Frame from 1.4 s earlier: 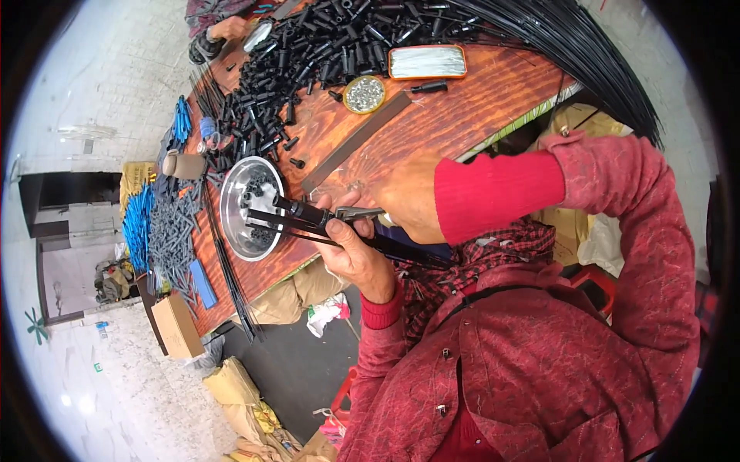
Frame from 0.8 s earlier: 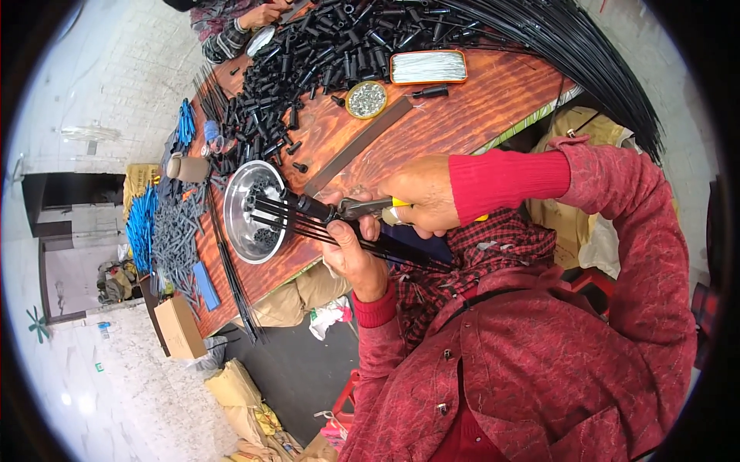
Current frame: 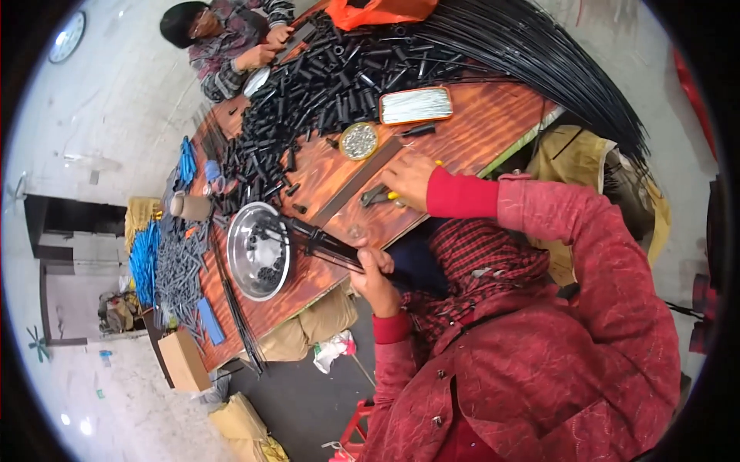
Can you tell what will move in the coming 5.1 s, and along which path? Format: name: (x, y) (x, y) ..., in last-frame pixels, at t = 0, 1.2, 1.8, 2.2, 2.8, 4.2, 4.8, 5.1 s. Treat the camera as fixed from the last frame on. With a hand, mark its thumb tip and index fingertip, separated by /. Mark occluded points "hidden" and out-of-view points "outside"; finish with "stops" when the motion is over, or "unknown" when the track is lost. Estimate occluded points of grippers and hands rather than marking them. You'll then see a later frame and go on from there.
bundle of black umbrella ribs: (351, 256) (473, 216) (365, 266) (273, 346) (503, 234) (425, 214) (415, 222) (418, 210)
left hand: (361, 250)/(367, 244) (474, 246)/(468, 230) (386, 282)/(367, 274) (250, 351)/(253, 330) (415, 248)/(428, 239) (441, 262)/(451, 257) (440, 272)/(454, 271) (395, 277)/(405, 284)
right hand: (396, 197)/(386, 182) (451, 282)/(444, 272) (446, 285)/(440, 286) (434, 303)/(409, 283) (572, 214)/(534, 175) (399, 232)/(398, 240) (393, 237)/(392, 248) (400, 235)/(400, 245)

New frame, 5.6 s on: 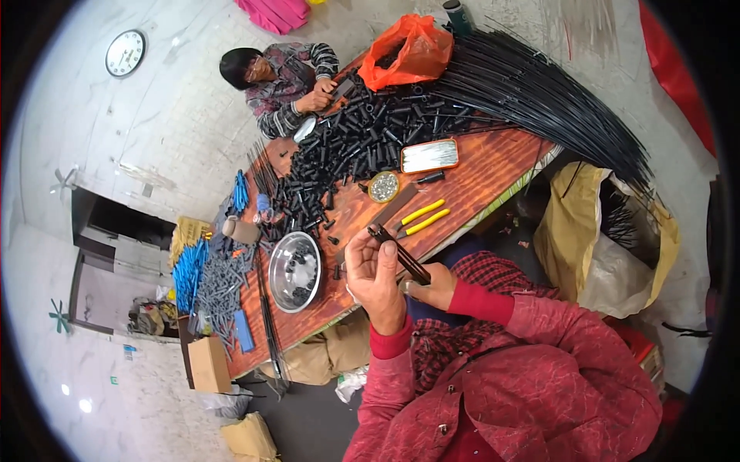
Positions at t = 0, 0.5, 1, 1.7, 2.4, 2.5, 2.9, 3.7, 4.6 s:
bundle of black umbrella ribs: (406, 260) (379, 256) (381, 254) (386, 251) (387, 256) (386, 256) (380, 260) (376, 263) (370, 268)
left hand: (388, 244)/(370, 229) (370, 252)/(352, 238) (376, 250)/(346, 236) (382, 251)/(343, 233) (378, 250)/(359, 237) (375, 250)/(362, 239) (366, 254)/(361, 249) (366, 259)/(352, 253) (364, 271)/(357, 265)
right hand: (406, 288)/(410, 286) (397, 256)/(381, 235) (394, 240)/(381, 234) (384, 231)/(373, 231) (376, 234)/(371, 242) (376, 233)/(371, 242) (377, 242)/(370, 246) (375, 258)/(378, 255) (369, 274)/(370, 267)

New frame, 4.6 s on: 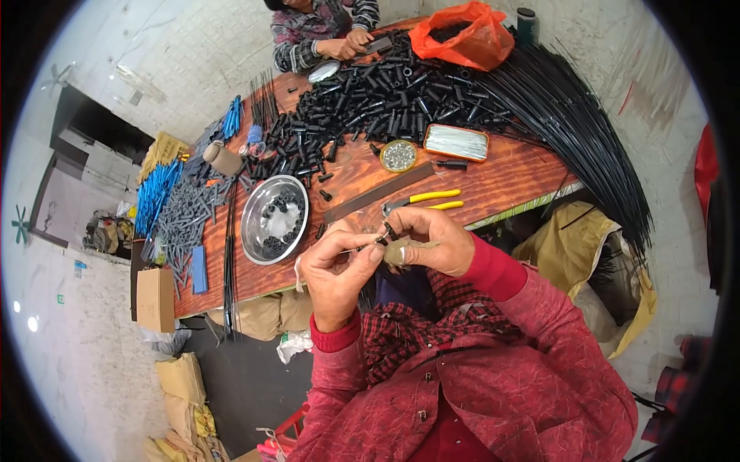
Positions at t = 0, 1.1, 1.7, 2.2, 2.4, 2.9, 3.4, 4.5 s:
bundle of black umbrella ribs: (390, 246) (408, 254) (407, 259) (414, 259) (418, 256) (427, 235) (425, 210) (433, 199)
left hand: (381, 248)/(374, 239) (399, 234)/(396, 221) (396, 235)/(392, 221) (403, 234)/(401, 219) (406, 229)/(404, 217) (419, 207)/(417, 195) (349, 199)/(339, 183) (337, 150)/(337, 149)
right hand: (390, 254)/(388, 245) (407, 239)/(394, 233) (399, 241)/(397, 234) (409, 244)/(405, 235) (411, 240)/(404, 229) (427, 218)/(415, 204) (430, 210)/(415, 198) (438, 197)/(420, 188)

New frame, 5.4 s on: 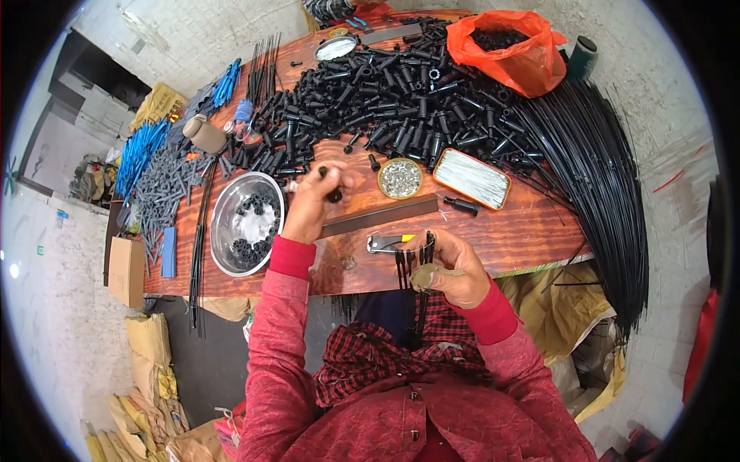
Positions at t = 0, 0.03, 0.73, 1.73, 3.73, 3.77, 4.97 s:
bundle of black umbrella ribs: (416, 275) (415, 274) (416, 266) (411, 270) (391, 290) (392, 291) (362, 301)
black plastic runner tube: (331, 187) (332, 187) (350, 170) (360, 156) (371, 187) stops
left hand: (333, 168)/(343, 168) (340, 172)/(349, 173) (367, 170)/(365, 167) (381, 160)/(356, 161) (265, 206)/(257, 201) (266, 206)/(258, 201) (306, 259)/(324, 232)
right hand: (419, 279)/(406, 254) (419, 280)/(405, 253) (419, 269)/(405, 243) (417, 279)/(402, 246) (394, 291)/(387, 262) (394, 292)/(388, 264) (360, 309)/(357, 281)

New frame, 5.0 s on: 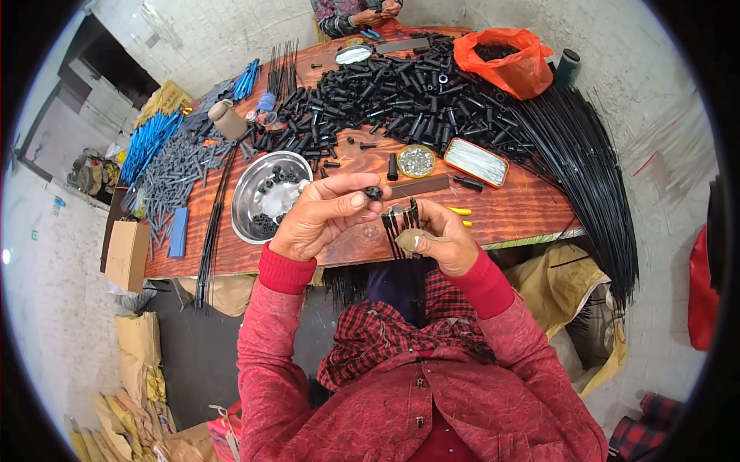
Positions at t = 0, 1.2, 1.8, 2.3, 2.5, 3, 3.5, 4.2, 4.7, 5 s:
bundle of black umbrella ribs: (402, 234) (396, 229) (395, 229) (392, 229) stops
black plastic notched hub: (373, 193) (386, 202) (384, 205) (382, 206) (383, 205) (382, 205) (383, 208) stops
left hand: (357, 195)/(372, 175) (370, 197)/(385, 185) (366, 203)/(382, 190) (368, 202)/(381, 191) (370, 201)/(383, 189) (372, 199)/(380, 192) (374, 200)/(380, 192) (369, 200)/(377, 188) (370, 200)/(370, 187) (367, 199)/(367, 187)

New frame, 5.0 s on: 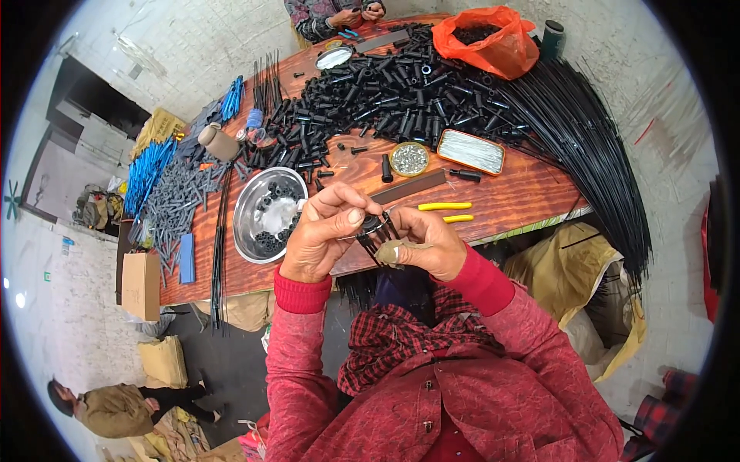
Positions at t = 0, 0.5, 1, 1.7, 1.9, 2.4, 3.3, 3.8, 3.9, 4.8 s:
black plastic notched hub: (370, 223) (368, 217) (367, 212) (369, 211) (368, 212) (372, 208) (373, 225) (368, 236) (366, 234) (351, 216)
left hand: (356, 212)/(355, 200) (348, 229)/(358, 198) (370, 234)/(359, 193) (373, 233)/(353, 184) (369, 233)/(348, 181) (377, 229)/(341, 168) (369, 241)/(356, 195) (363, 252)/(354, 208) (361, 249)/(353, 205) (357, 233)/(350, 204)
right hand: (385, 252)/(381, 238) (382, 245)/(378, 232) (380, 240)/(371, 222) (381, 240)/(377, 228) (380, 237)/(377, 226) (383, 235)/(375, 222) (386, 245)/(382, 235) (385, 257)/(378, 246) (382, 255)/(379, 245) (360, 248)/(366, 235)

